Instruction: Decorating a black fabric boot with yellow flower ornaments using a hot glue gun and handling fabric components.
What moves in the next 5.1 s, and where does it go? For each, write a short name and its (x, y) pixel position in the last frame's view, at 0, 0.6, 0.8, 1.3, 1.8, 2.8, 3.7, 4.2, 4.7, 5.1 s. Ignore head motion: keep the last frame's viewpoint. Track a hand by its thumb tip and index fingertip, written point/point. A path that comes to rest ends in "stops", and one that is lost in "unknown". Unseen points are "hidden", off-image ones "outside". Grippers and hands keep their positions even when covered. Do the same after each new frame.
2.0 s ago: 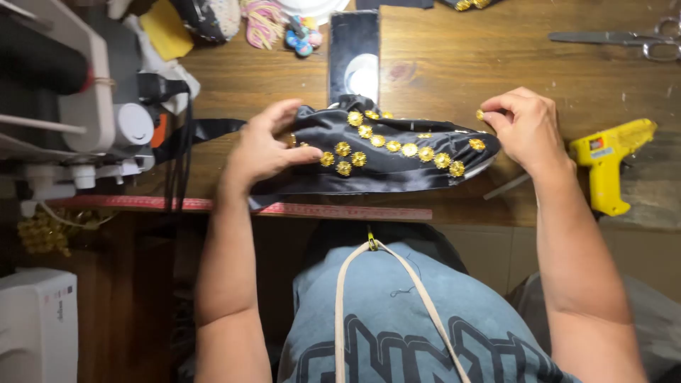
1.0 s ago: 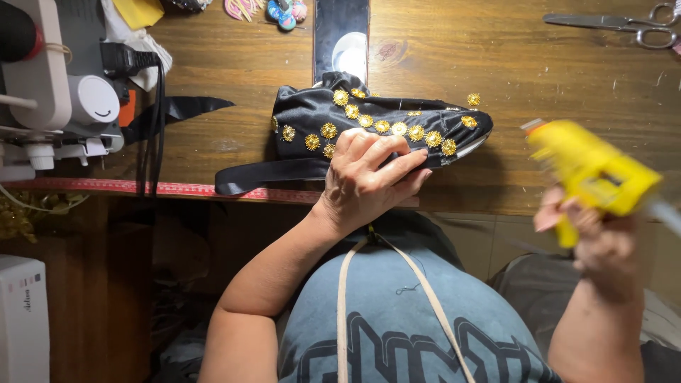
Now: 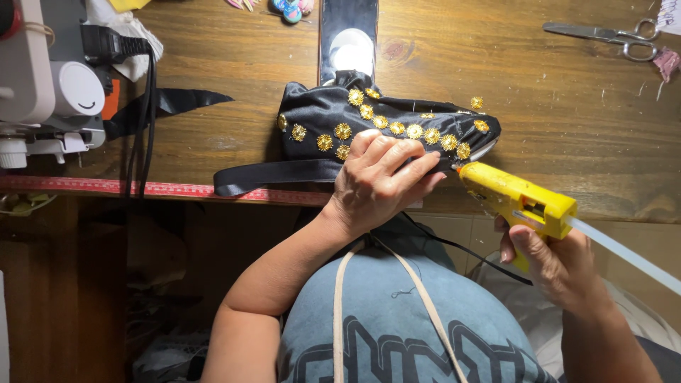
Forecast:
yellow hot glue gun: (524, 199) (595, 125) (588, 127) (585, 144) stops
gold flower ornament: (477, 103) (477, 103) (477, 103) (475, 104) (481, 178) (454, 164) stops
left hand: (442, 170)/(437, 159) (450, 169)/(446, 158) (454, 163)/(450, 159) (449, 170)/(454, 158) (446, 175)/(444, 160) (441, 174)/(430, 173) (442, 188)/(442, 168) (446, 174)/(432, 171) (447, 176)/(443, 169) (471, 198)/(462, 145)
right hand: (519, 234)/(508, 223) (577, 153)/(621, 134) (570, 154)/(633, 133) (475, 108)/(477, 93) (500, 172)/(486, 175) (513, 178)/(514, 184) (452, 201)/(453, 165) (481, 203)/(511, 183) unknown

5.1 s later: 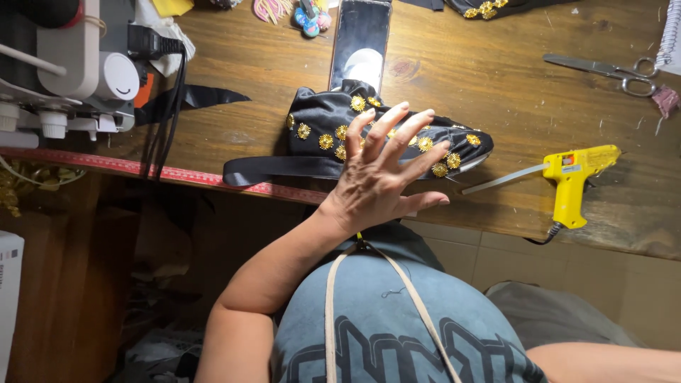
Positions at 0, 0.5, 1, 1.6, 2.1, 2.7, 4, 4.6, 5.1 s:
black satin boot with gold flowers: (383, 132) (383, 132) (383, 132) (383, 132) (382, 141) (364, 188) (380, 216) (354, 202) (383, 203)
black satin ribbon: (268, 167) (268, 167) (268, 167) (268, 167) (272, 164) (252, 212) (405, 150) (413, 169) (492, 178)
left hand: (450, 197)/(445, 147) (453, 178)/(446, 147) (477, 250)/(496, 189) (287, 236)/(284, 239) (317, 182)/(285, 138) (293, 226)/(264, 199) (458, 259)/(493, 246) (364, 229)/(380, 165) (381, 247)/(392, 171)
right hand: (639, 239)/(643, 212) (442, 226)/(452, 161) (651, 276)/(657, 263) (553, 230)/(550, 238) (450, 180)/(503, 128) (445, 194)/(456, 172) (436, 179)/(428, 144) (435, 191)/(443, 157) (548, 180)/(543, 144)

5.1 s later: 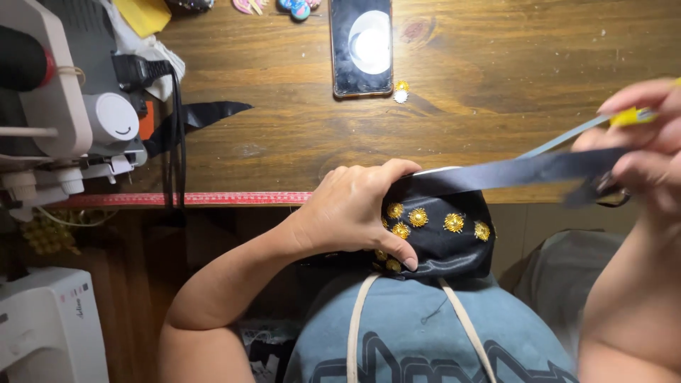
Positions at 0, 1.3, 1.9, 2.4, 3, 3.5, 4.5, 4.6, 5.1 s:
black satin boot with gold flowers: (410, 229) (396, 217) (397, 219) (398, 222) (397, 227) (395, 226) (392, 226) stops
yellow hot glue gun: (632, 117) (652, 220) (522, 152) (546, 155) (536, 167) (557, 171) (547, 173) (554, 168) (554, 166)
black satin ribbon: (543, 169) (434, 91) (386, 114) (381, 116) (376, 119) (370, 120) (361, 127) (358, 129) (355, 131)
left hand: (416, 269)/(417, 174) (459, 121)/(423, 116) (426, 143)/(418, 149) (425, 150)/(414, 157) (425, 158)/(436, 161) (426, 164)/(437, 164) (430, 165)/(436, 161) (427, 168)/(432, 162) (425, 170)/(431, 167)
right hand: (619, 156)/(606, 107) (673, 160)/(641, 168) (527, 177)/(536, 201) (544, 176)/(539, 187) (537, 194)/(533, 207) (565, 193)/(547, 207) (553, 193)/(523, 201) (555, 184)/(528, 198) (556, 184)/(526, 206)

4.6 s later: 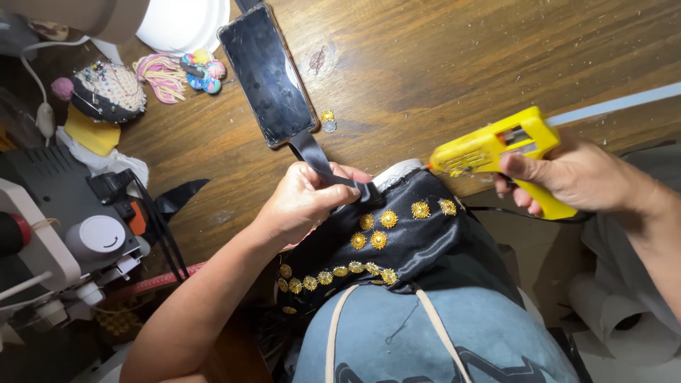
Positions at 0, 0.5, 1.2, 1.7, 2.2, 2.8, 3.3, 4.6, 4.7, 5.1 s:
black satin boot with gold flowers: (364, 247) (367, 247) (366, 246) (365, 246) (364, 244) (365, 240) (367, 241) (368, 232) (367, 233) (362, 228)
yellow hot glue gun: (500, 146) (498, 144) (492, 156) (500, 152) (508, 147) (551, 63) (557, 66) stops
black satin ribbon: (314, 155) (318, 155) (317, 155) (316, 153) (360, 139) (414, 68) (421, 55) (478, 61) (482, 63) (492, 52)
left hand: (358, 193)/(366, 182) (359, 194)/(366, 187) (358, 194)/(364, 189) (357, 193)/(363, 190) (389, 158)/(342, 179) (388, 173)/(392, 135) (393, 175)/(408, 154) (379, 147)/(417, 143) (358, 132)/(376, 102) (331, 185)/(367, 180)
right hand: (503, 164)/(491, 180) (504, 163)/(491, 189) (496, 180)/(492, 199) (507, 176)/(487, 183) (512, 172)/(490, 165) (547, 100)/(590, 39) (450, 135)/(420, 124) (435, 152)/(425, 154) (450, 150)/(427, 150) (418, 193)/(390, 159)

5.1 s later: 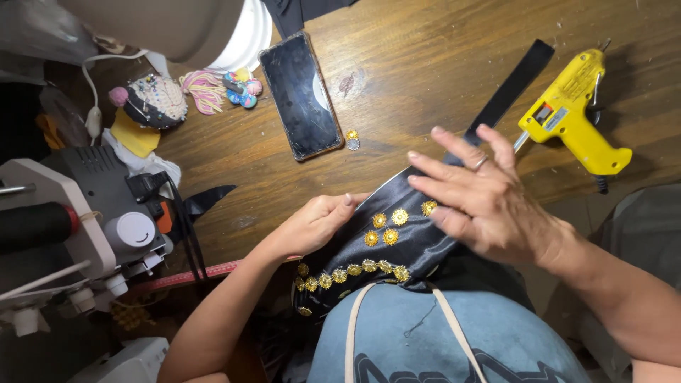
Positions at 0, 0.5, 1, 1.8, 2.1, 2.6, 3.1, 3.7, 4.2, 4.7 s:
black satin boot with gold flowers: (379, 243) (383, 233) (379, 223) (377, 178) (375, 186) (378, 197) (390, 204) (386, 208) (391, 203) (391, 203)
yellow hot glue gun: (566, 106) (566, 106) (566, 106) (566, 106) (566, 106) (566, 106) (566, 106) (596, 118) (589, 282) (573, 229)
black satin ribbon: (509, 94) (492, 110) (440, 117) (527, 158) (538, 153) (557, 189) (543, 161) (531, 136) (561, 141) (527, 117)
left hand: (354, 201)/(385, 198) (364, 190)/(371, 216) (368, 230)/(355, 197) (440, 232)/(400, 222) (439, 250)/(408, 233) (449, 248)/(416, 238) (518, 209)/(508, 170) (570, 145)/(548, 163) (626, 121)/(591, 139) (554, 65)/(567, 113)
right hand: (435, 214)/(410, 181) (466, 186)/(444, 168) (438, 254)/(442, 145) (507, 173)/(490, 160) (530, 152)/(526, 175) (594, 173)/(583, 155) (556, 159)/(551, 153) (572, 161)/(611, 120) (557, 309)/(548, 292) (565, 248)/(550, 230)

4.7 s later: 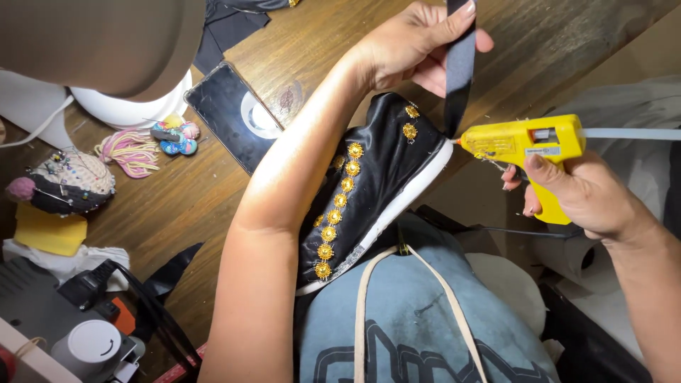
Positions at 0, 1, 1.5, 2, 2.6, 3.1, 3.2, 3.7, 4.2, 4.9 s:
black satin boot with gold flowers: (367, 191) (367, 191) (367, 191) (367, 191) (367, 191) (375, 193) (375, 195) (367, 201) (363, 204) (362, 203)
yellow hot glue gun: (527, 145) (511, 154) (510, 160) (504, 177) (495, 172) (487, 193) (498, 185) (485, 208) (471, 221) (473, 221)
black satin ribbon: (460, 64) (458, 58) (455, 55) (453, 55) (459, 59) (453, 70) (450, 70) (433, 80) (425, 94) (454, 116)
left hand: (472, 8)/(489, 50) outside/(480, 37) outside/(474, 37) outside/(479, 33) (468, 3)/(494, 30) (457, 26)/(486, 44) (453, 30)/(480, 48) (432, 38)/(460, 65) (428, 56)/(444, 88) (475, 97)/(442, 108)
right hand: (530, 160)/(508, 155) (514, 177)/(513, 197) (518, 190)/(510, 197) (504, 204)/(504, 187) (498, 199)/(495, 179) (494, 216)/(494, 191) (496, 208)/(503, 182) (493, 228)/(487, 218) (471, 246)/(492, 228) (468, 243)/(485, 224)

